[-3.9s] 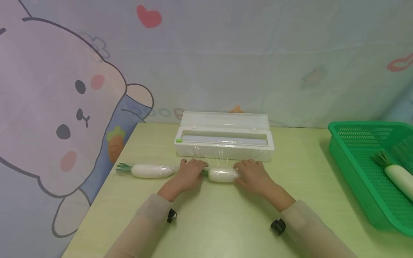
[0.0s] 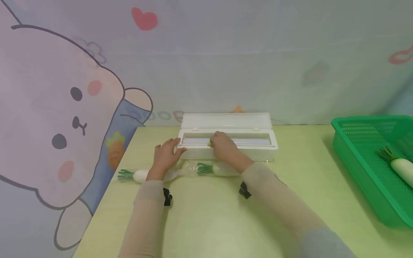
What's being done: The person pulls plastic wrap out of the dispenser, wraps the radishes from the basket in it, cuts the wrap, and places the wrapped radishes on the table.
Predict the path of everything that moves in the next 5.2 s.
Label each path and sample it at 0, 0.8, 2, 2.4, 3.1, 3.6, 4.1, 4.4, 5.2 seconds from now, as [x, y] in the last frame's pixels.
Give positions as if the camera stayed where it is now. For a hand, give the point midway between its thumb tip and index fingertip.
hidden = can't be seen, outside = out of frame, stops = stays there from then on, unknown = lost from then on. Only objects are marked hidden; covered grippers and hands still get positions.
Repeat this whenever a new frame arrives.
clear plastic wrap sheet: [221, 163] [221, 163] [228, 161] [227, 160] [227, 160] [227, 161] [226, 163] [226, 167] [226, 169]
green sliding cutter: [212, 145] [268, 145] [274, 145] stops
left hand: [183, 142] [183, 142] [186, 144] [187, 147] [186, 150] [185, 151] [185, 155] [184, 162] [185, 170]
right hand: [211, 144] [265, 144] [267, 145] [264, 147] [264, 148] [263, 148] [262, 154] [264, 161] [261, 172]

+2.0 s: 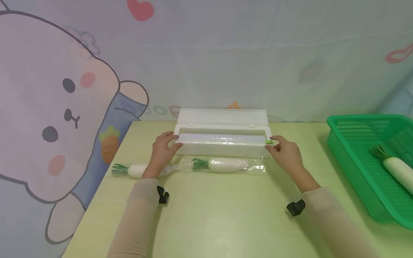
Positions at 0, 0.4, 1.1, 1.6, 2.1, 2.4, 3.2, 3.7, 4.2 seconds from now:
clear plastic wrap sheet: [223, 157] [223, 157] [224, 157] [223, 158] [221, 161] [221, 165] stops
left hand: [181, 140] [182, 143] [181, 145] [180, 147] [180, 150] [179, 157] [180, 166] [183, 157] [189, 155]
right hand: [263, 142] [259, 144] [260, 145] [258, 145] [257, 151] [259, 158] [256, 168] [256, 160] [247, 159]

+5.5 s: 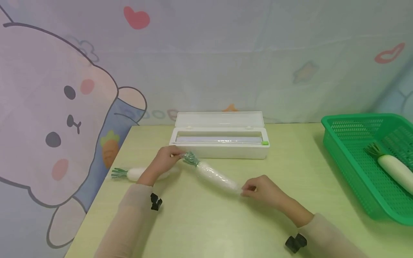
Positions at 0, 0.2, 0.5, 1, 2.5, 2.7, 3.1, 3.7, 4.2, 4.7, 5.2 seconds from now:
white radish with green leaves: [215, 176] [211, 187] [209, 201] [213, 194] [147, 189] [141, 189] [141, 190] [136, 212] stops
clear plastic wrap sheet: [215, 176] [211, 187] [209, 201] [213, 194] [146, 190] [141, 189] [141, 189] [142, 210] stops
left hand: [185, 153] [188, 153] [196, 157] [195, 153] [115, 181] [108, 182] [108, 183] [115, 181] [119, 183] [117, 178] [138, 135]
right hand: [239, 190] [230, 210] [224, 231] [229, 222] [179, 184] [171, 185] [171, 186] [178, 181] [192, 169] [217, 152] [247, 128]

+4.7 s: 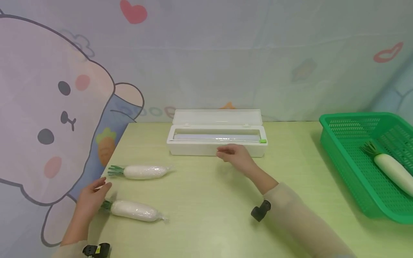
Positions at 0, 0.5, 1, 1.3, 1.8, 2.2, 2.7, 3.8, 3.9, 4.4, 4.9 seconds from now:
clear plastic wrap sheet: hidden hidden [215, 139] [217, 139] [217, 138] [217, 137] [217, 135] [216, 130] [216, 129] [214, 125] hidden
left hand: [113, 176] [135, 133] [179, 133] [182, 137] [182, 135] [182, 131] [181, 126] [177, 118] [177, 117] [174, 112] unknown
right hand: [215, 150] [245, 126] [248, 136] [248, 139] [249, 139] [250, 134] [249, 127] [248, 121] [248, 120] [249, 113] unknown

